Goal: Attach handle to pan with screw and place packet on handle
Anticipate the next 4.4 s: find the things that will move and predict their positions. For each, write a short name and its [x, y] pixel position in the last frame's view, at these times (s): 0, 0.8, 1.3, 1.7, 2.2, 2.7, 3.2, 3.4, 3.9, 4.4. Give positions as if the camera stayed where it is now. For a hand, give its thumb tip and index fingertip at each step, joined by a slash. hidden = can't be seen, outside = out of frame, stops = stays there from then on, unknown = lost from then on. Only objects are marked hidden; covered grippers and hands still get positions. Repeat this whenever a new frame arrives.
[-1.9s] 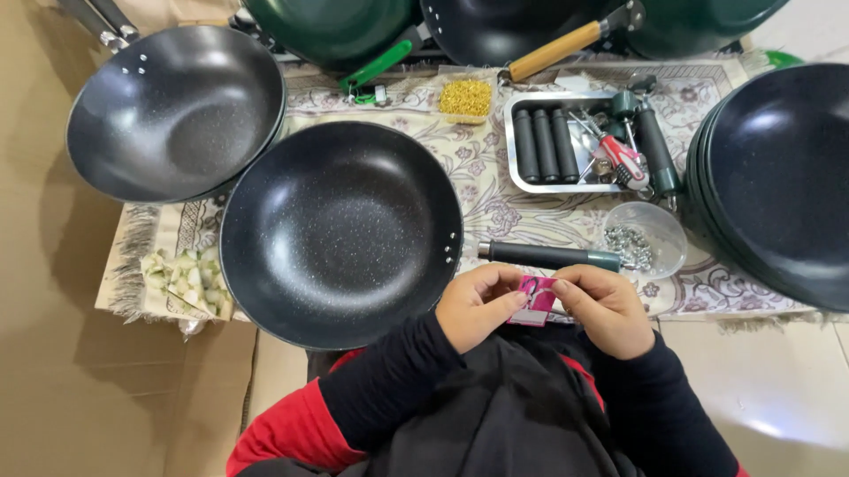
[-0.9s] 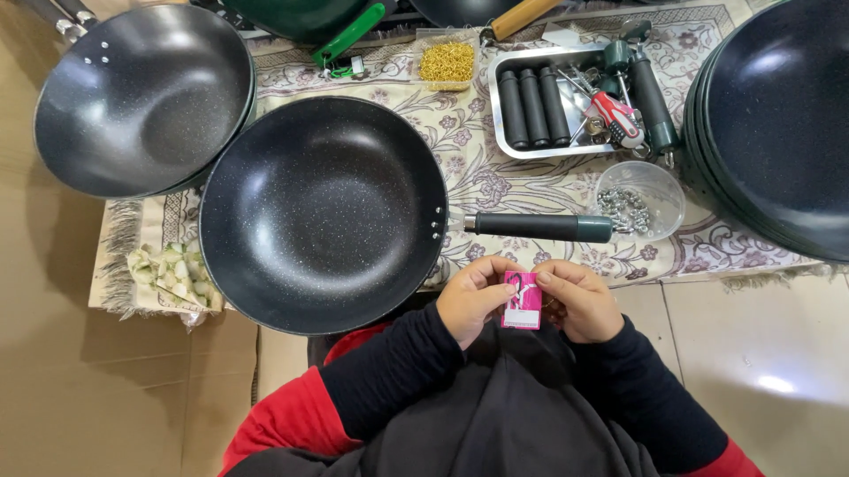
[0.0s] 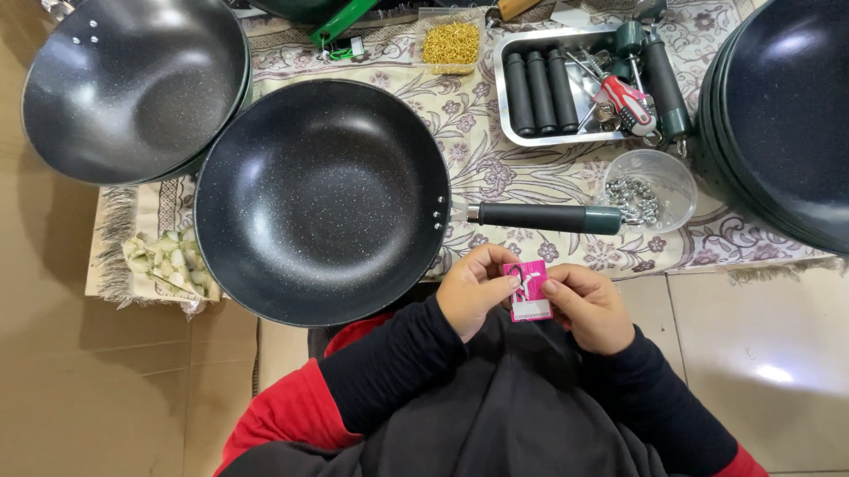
small pink and white tag packet: [528, 290] [519, 274] [521, 280] [525, 299] [519, 289] [525, 305] [526, 318] [527, 296] [518, 286] [505, 296]
left hand: [521, 279]/[520, 260] [507, 265]/[501, 252] [508, 277]/[506, 266] [507, 302]/[501, 316] [506, 306]/[502, 314] [513, 314]/[512, 318] [515, 324]/[517, 320] [518, 308]/[520, 299] [515, 304]/[514, 292] [499, 311]/[497, 313]
right hand: [546, 282]/[539, 287] [539, 289]/[538, 292] [538, 289]/[536, 292] [546, 297]/[549, 273] [536, 309]/[523, 304] [539, 312]/[526, 309] [533, 313]/[525, 308] [534, 296]/[537, 278] [520, 293]/[519, 284] [514, 304]/[511, 298]

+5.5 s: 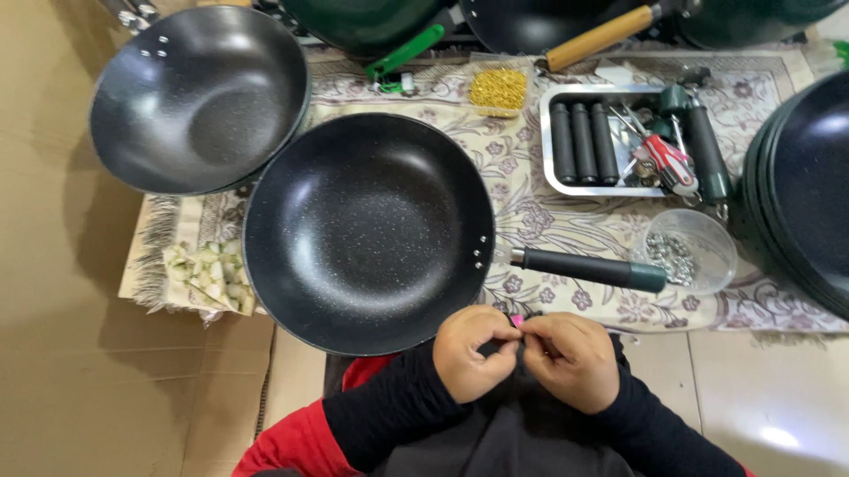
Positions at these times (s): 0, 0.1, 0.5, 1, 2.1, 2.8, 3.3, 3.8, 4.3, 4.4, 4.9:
left hand: [513, 338]/[516, 340] [515, 341]/[518, 339] [511, 340]/[512, 338] [509, 336]/[510, 334] [519, 328]/[527, 313] [516, 327]/[515, 321] [517, 315]/[514, 317] [518, 321]/[517, 315] [520, 316]/[524, 302] [521, 317]/[523, 303] [528, 340]/[529, 335]
right hand: [531, 332]/[524, 329] [534, 332]/[527, 328] [528, 331]/[523, 326] [528, 327]/[524, 329] [539, 318]/[539, 317] [532, 312]/[533, 310] [533, 315]/[531, 321] [535, 314]/[535, 320] [538, 311]/[535, 316] [538, 311]/[536, 316] [532, 332]/[529, 339]

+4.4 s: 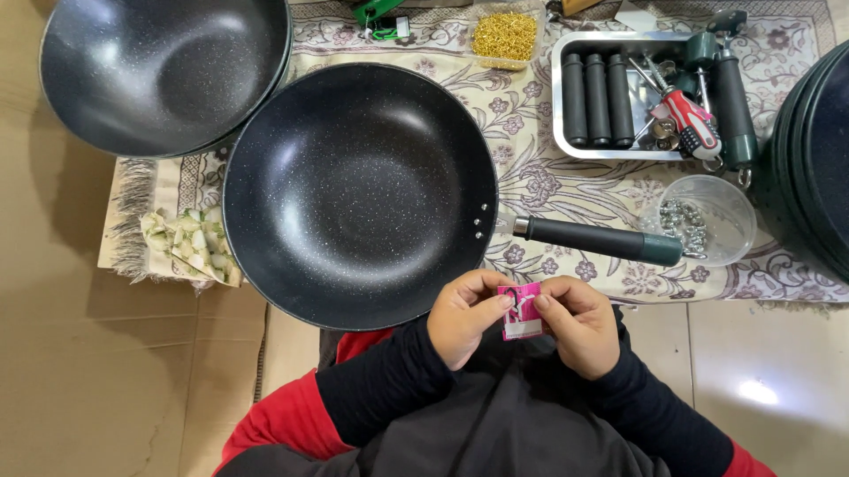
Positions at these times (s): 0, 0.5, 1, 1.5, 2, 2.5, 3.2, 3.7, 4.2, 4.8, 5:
small pink and white tag packet: [521, 310] [527, 321] [527, 326] [525, 329] [520, 326] [515, 323] [509, 314] [514, 320] stops
left hand: [519, 301]/[522, 286] [525, 328]/[527, 323] [521, 328]/[522, 327] [516, 331]/[518, 333] [517, 328]/[518, 330] [508, 328]/[510, 327] [509, 317]/[513, 306] [506, 316]/[505, 318] [501, 316]/[498, 322] stops
right hand: [538, 295]/[535, 300] [530, 319]/[527, 326] [528, 323]/[528, 330] [528, 327]/[528, 334] [526, 324]/[527, 331] [522, 321]/[521, 322] [523, 310]/[514, 308] [520, 315]/[512, 318] stops

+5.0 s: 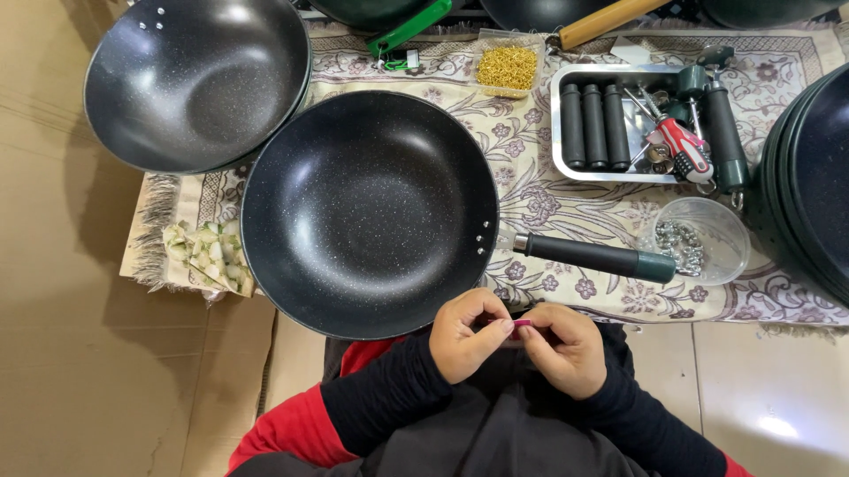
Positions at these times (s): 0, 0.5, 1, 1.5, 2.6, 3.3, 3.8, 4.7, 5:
small pink and white tag packet: [519, 326] [514, 319] [517, 319] [522, 318] [515, 311] [514, 314] [540, 345] [530, 337] [524, 328]
short gold ball chain: hidden hidden hidden hidden hidden [576, 315] [554, 319] [548, 306] [561, 302]
left hand: [508, 323]/[504, 328] [510, 320]/[512, 317] [517, 318]/[518, 305] [521, 318]/[520, 297] [514, 307]/[510, 281] [511, 302]/[512, 295] [540, 338]/[539, 333] [527, 333]/[528, 326] [524, 320]/[527, 309]
right hand: [523, 327]/[518, 330] [526, 315]/[521, 322] [527, 309]/[524, 314] [531, 304]/[527, 311] [531, 331]/[535, 302] [600, 312]/[591, 295] [577, 315]/[575, 299] [556, 312]/[553, 305] [563, 307]/[562, 298]

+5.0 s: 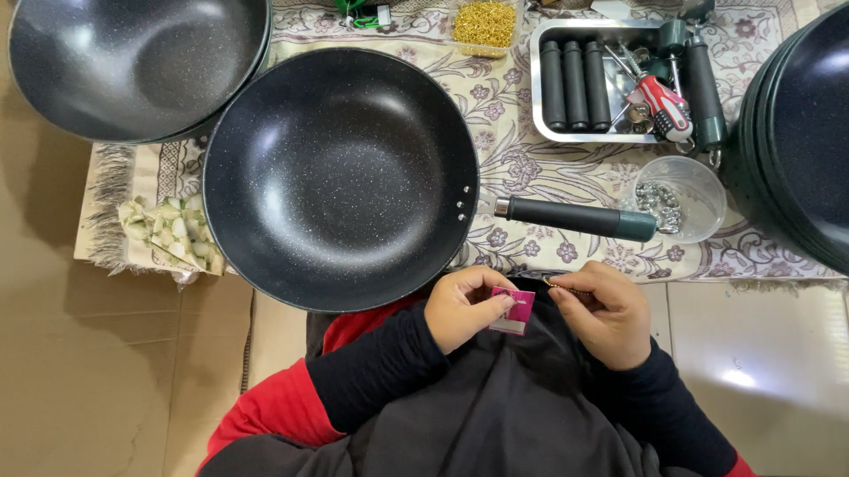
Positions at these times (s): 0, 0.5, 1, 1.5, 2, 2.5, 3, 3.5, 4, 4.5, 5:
short gold ball chain: [550, 284] [556, 287] [531, 294] [527, 290] [532, 291] [535, 289] [535, 293] [529, 295] [527, 292] [533, 301] [530, 298]
left hand: [513, 303]/[516, 291] [525, 302]/[528, 286] stops
right hand: [553, 288]/[552, 279] [555, 295]/[553, 287] [534, 300]/[535, 290] [532, 292]/[531, 284] [530, 293]/[530, 286] [539, 293]/[536, 283] [543, 293]/[540, 285] [535, 299]/[533, 289] [532, 295]/[531, 288] [544, 302]/[538, 286] [542, 299]/[531, 291]

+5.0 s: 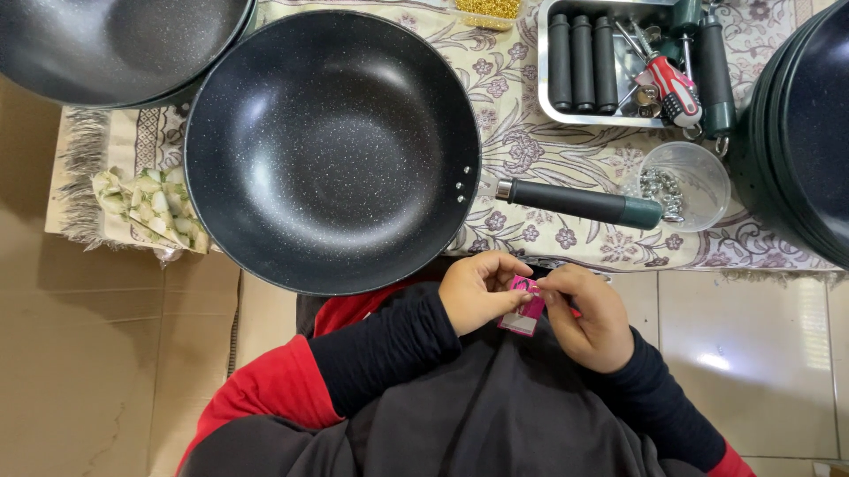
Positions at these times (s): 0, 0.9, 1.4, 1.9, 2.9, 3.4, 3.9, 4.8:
small pink and white tag packet: [523, 306] [524, 309] [526, 315] [535, 304] [536, 306] [534, 308] [543, 275] [568, 273]
short gold ball chain: [536, 290] [538, 290] [537, 300] [545, 300] [547, 300] [543, 300] [546, 291] [567, 294]
left hand: [529, 295]/[530, 271] [523, 287]/[538, 277] [530, 304]/[534, 298] [534, 297]/[535, 299] [540, 302]/[541, 300] [535, 300]/[535, 300] [529, 292]/[540, 292] [567, 292]/[581, 285]
right hand: [548, 291]/[537, 283] [545, 296]/[537, 291] [541, 304]/[532, 295] [558, 303]/[555, 291] [565, 305]/[546, 286] [553, 302]/[537, 295] [568, 296]/[552, 294] [566, 297]/[568, 290]

